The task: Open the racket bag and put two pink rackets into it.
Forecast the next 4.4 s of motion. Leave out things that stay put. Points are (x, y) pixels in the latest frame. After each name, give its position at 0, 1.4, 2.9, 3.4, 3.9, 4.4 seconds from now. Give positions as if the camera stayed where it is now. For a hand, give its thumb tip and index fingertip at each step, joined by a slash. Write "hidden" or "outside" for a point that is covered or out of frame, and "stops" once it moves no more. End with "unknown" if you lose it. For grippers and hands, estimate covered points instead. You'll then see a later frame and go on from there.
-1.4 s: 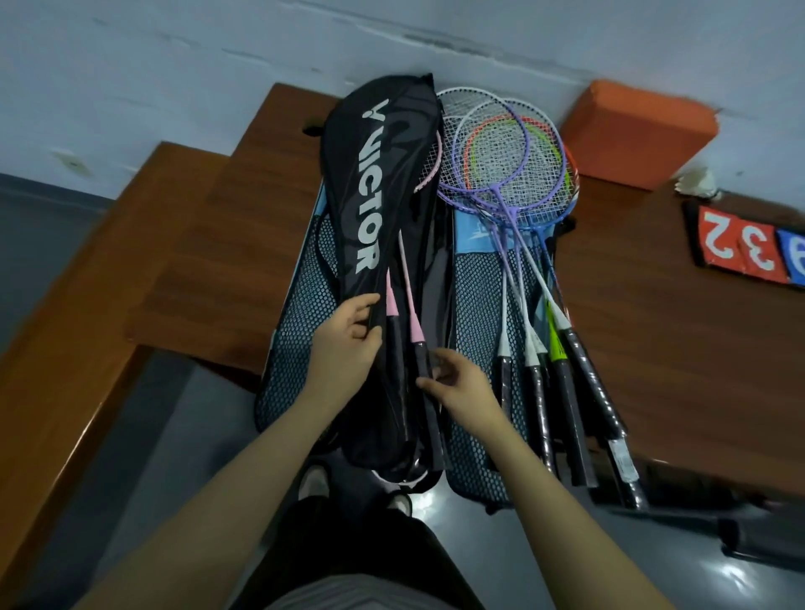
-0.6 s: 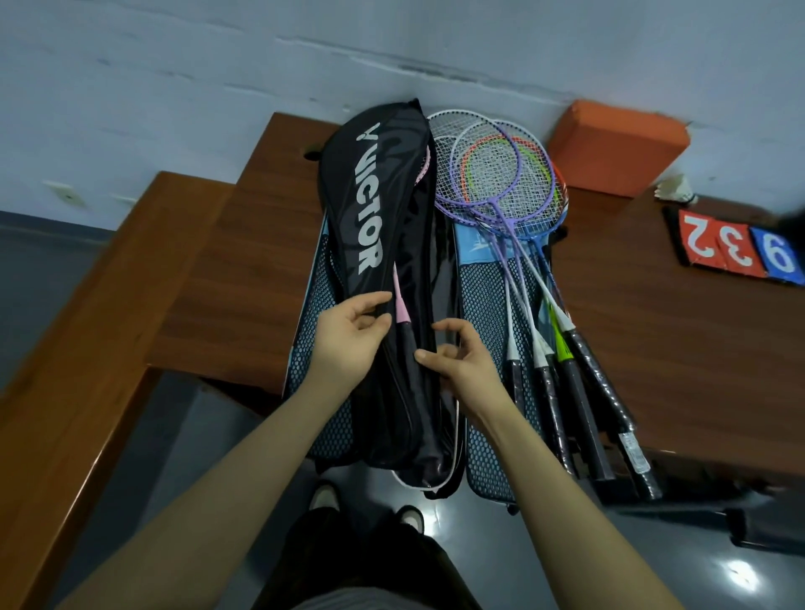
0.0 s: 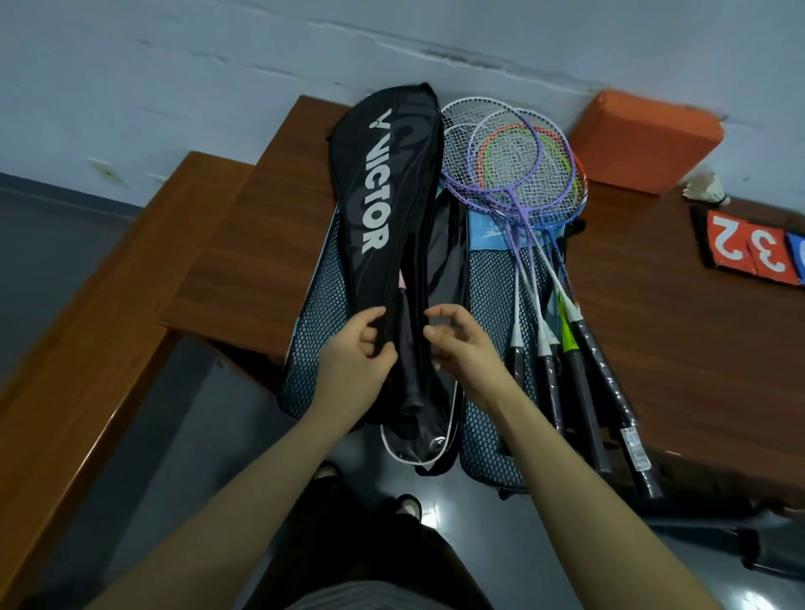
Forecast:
black Victor racket bag: (381, 258) (418, 257) (372, 220) (356, 208) (347, 217) (342, 203)
pair of pink rackets: (401, 279) hidden hidden hidden (373, 149) (359, 221)
left hand: (391, 343)/(385, 305) (438, 353)/(435, 326) (341, 208)/(331, 188) (350, 150)/(348, 139) (368, 139)/(364, 123) (335, 136)/(335, 105)
right hand: (422, 331)/(425, 319) (475, 376)/(482, 357) (393, 191)/(394, 171) (376, 170)/(381, 154) (361, 180)/(362, 164) (380, 109)/(386, 108)

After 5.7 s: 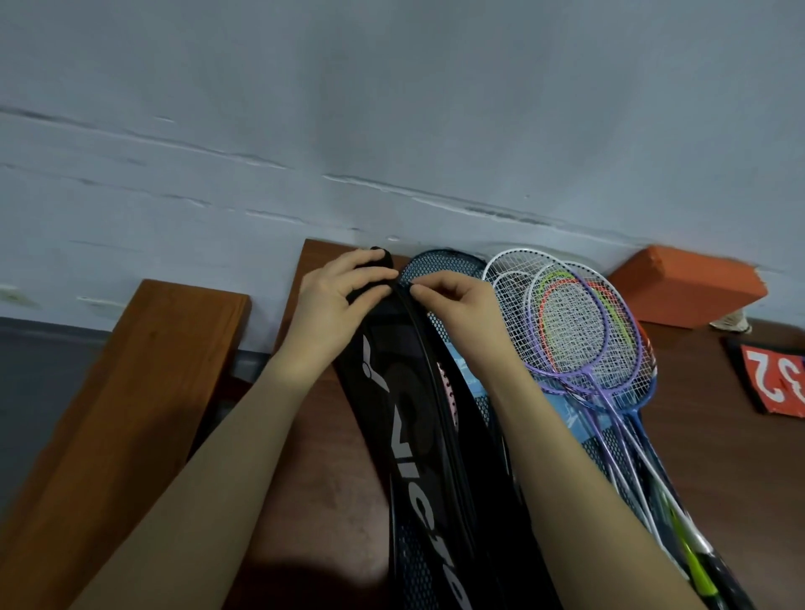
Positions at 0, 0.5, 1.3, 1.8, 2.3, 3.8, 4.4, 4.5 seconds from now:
black Victor racket bag: (434, 447) (447, 465) (469, 549) (464, 568) (469, 601) (462, 566) (459, 531) (456, 520)
left hand: (385, 284)/(393, 267) (411, 271)/(415, 262) (480, 397)/(472, 390) (488, 476)/(478, 451) (499, 523)/(488, 504) (587, 594)/(569, 576) (565, 528)/(560, 524) (559, 519)/(554, 513)
right hand: (414, 289)/(407, 286) (472, 339)/(467, 338) (499, 428)/(493, 418) (521, 520)/(515, 515) (521, 550)/(514, 541) outside outside outside

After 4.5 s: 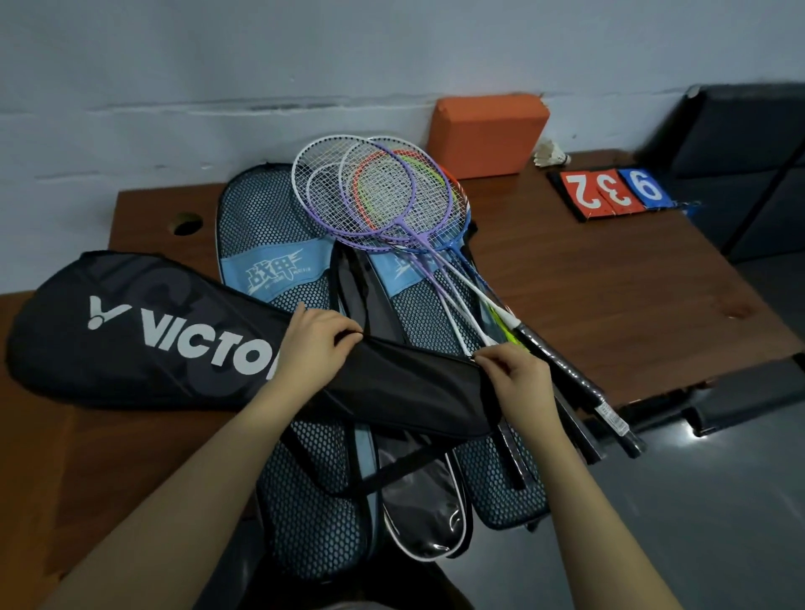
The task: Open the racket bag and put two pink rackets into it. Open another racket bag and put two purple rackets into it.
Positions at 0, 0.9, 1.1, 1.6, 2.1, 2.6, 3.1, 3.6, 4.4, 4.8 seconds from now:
black Victor racket bag: (254, 352) (244, 363) (263, 375) (273, 397) (252, 404) (213, 436) (173, 388) (154, 408) stops
blue mesh racket bag: (296, 302) (296, 302) (296, 302) (296, 302) (296, 302) (296, 302) (296, 302) (296, 302) (290, 362) (301, 357)
left hand: (359, 330)/(359, 329) (390, 349)/(390, 345) (401, 357)/(401, 354) (423, 399)/(416, 398) (303, 436)/(245, 432) (220, 458)/(152, 460) (142, 414)/(102, 385) (118, 446)/(97, 421) (251, 408)/(250, 383) (299, 372)/(290, 350)
right hand: (482, 361)/(475, 360) (464, 372)/(462, 374) (478, 385)/(477, 388) (436, 404)/(424, 371) (352, 413)/(344, 378) (280, 446)/(265, 406) (210, 437)/(218, 390) (175, 464)/(183, 413) (330, 384)/(337, 368) (333, 361)/(350, 337)

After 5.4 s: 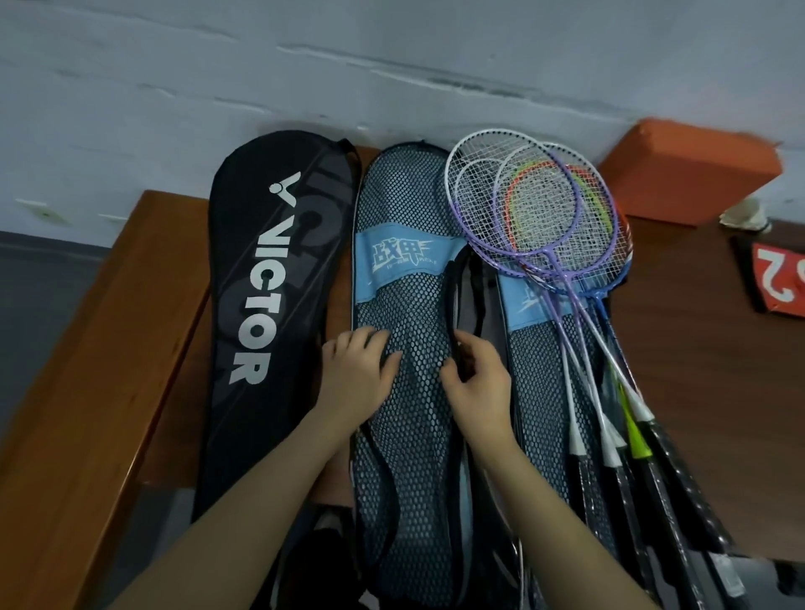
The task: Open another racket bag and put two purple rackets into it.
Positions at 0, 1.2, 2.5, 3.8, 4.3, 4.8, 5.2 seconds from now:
blue mesh racket bag: (406, 358) (405, 393) (416, 360) (456, 353) (453, 354) (455, 346) (461, 357)
pair of purple and white rackets: (579, 299) (579, 299) (579, 299) (603, 322) (596, 316) (606, 311) (627, 313)
left hand: (398, 353)/(385, 343) (399, 335)/(394, 321) (357, 333)/(360, 277) (481, 282)/(484, 263) (480, 283)/(483, 264) (473, 272)/(476, 253) (484, 263)/(485, 242)
right hand: (446, 358)/(453, 331) (413, 348)/(421, 325) (459, 312)/(454, 308) (609, 331)/(607, 325) (580, 314)/(596, 292) (605, 312)/(608, 286) (624, 307)/(628, 280)

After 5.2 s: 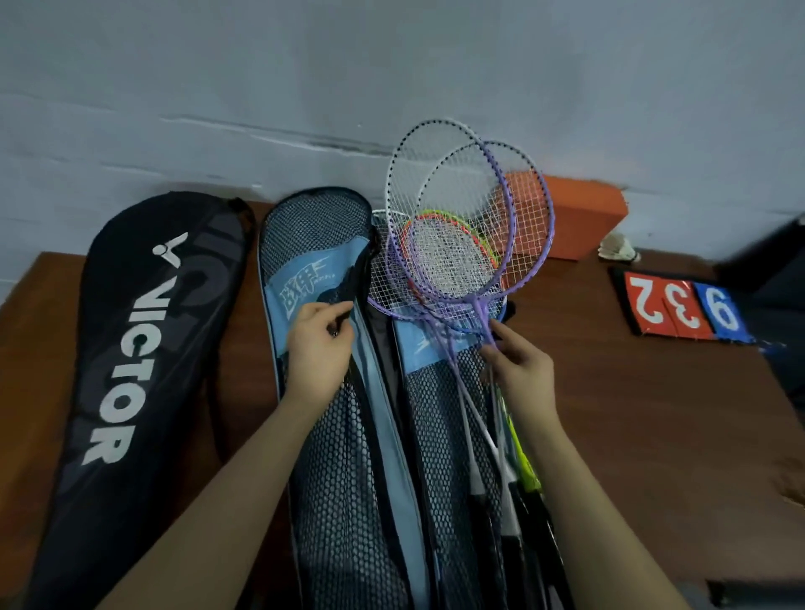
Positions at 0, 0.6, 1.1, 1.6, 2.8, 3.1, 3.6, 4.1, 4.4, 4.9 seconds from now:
blue mesh racket bag: (342, 409) (339, 411) (345, 404) (346, 415) (322, 408) (312, 400) (306, 397) (309, 409) (319, 434) (305, 452)
pair of purple and white rackets: (492, 352) (502, 353) (502, 422) (478, 453) (387, 426) (362, 383) (352, 400) (353, 415) (357, 426) (336, 424)
left hand: (344, 316)/(346, 295) (332, 309)/(338, 291) (353, 312)/(351, 290) (343, 301)/(332, 276) (346, 416)/(346, 368) (332, 397)/(331, 359) (322, 418)/(308, 371) (344, 544)/(334, 493) (333, 556)/(340, 502) (305, 563)/(319, 517)
right hand: (484, 347)/(488, 321) (490, 341)/(495, 307) (493, 418)/(494, 393) (474, 451)/(467, 428) (383, 422)/(375, 403) (355, 376)/(348, 356) (375, 454)/(379, 430) (376, 533)/(377, 500) (372, 503)/(379, 477) (379, 522)/(387, 493)

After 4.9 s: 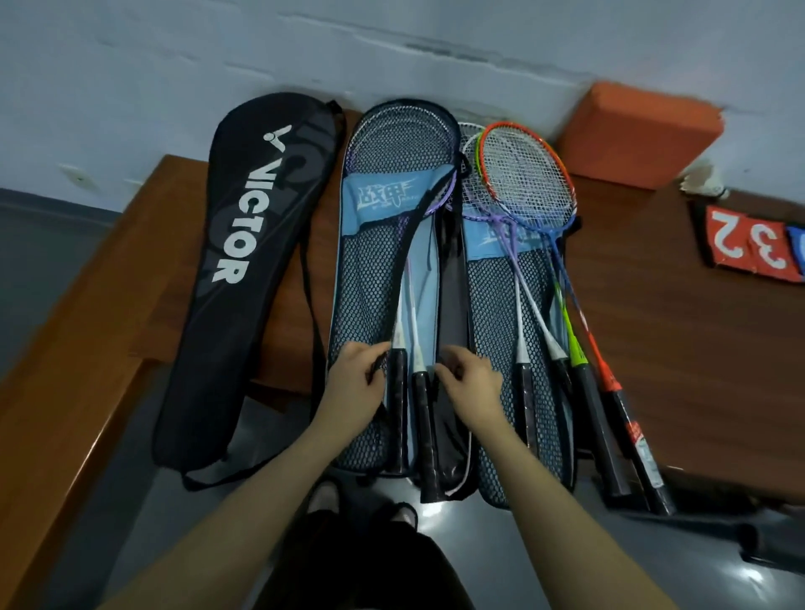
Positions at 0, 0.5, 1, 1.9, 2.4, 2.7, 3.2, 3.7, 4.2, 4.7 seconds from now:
blue mesh racket bag: (384, 283) (369, 276) (363, 269) (371, 308) (423, 302) (441, 289) (437, 276) (420, 258) (418, 251) (413, 280)
pair of purple and white rackets: (407, 277) (388, 276) (384, 272) (383, 286) (422, 280) (444, 275) (437, 260) (420, 254) (419, 247) (410, 276)
left hand: (376, 366)/(389, 337) (361, 352)/(376, 327) (379, 325)/(374, 284) (392, 336)/(390, 314) (471, 345)/(470, 315) (484, 372)/(491, 340) (441, 330)/(435, 305) (383, 215)/(366, 207) (370, 217)/(360, 194) (369, 250)/(360, 231)
right hand: (434, 363)/(442, 347) (413, 360)/(414, 341) (400, 401)/(413, 370) (410, 436)/(430, 407) (486, 409)/(489, 391) (515, 408)/(534, 400) (506, 343)/(518, 329) (456, 227)/(469, 219) (452, 222)/(452, 221) (425, 231)/(440, 227)

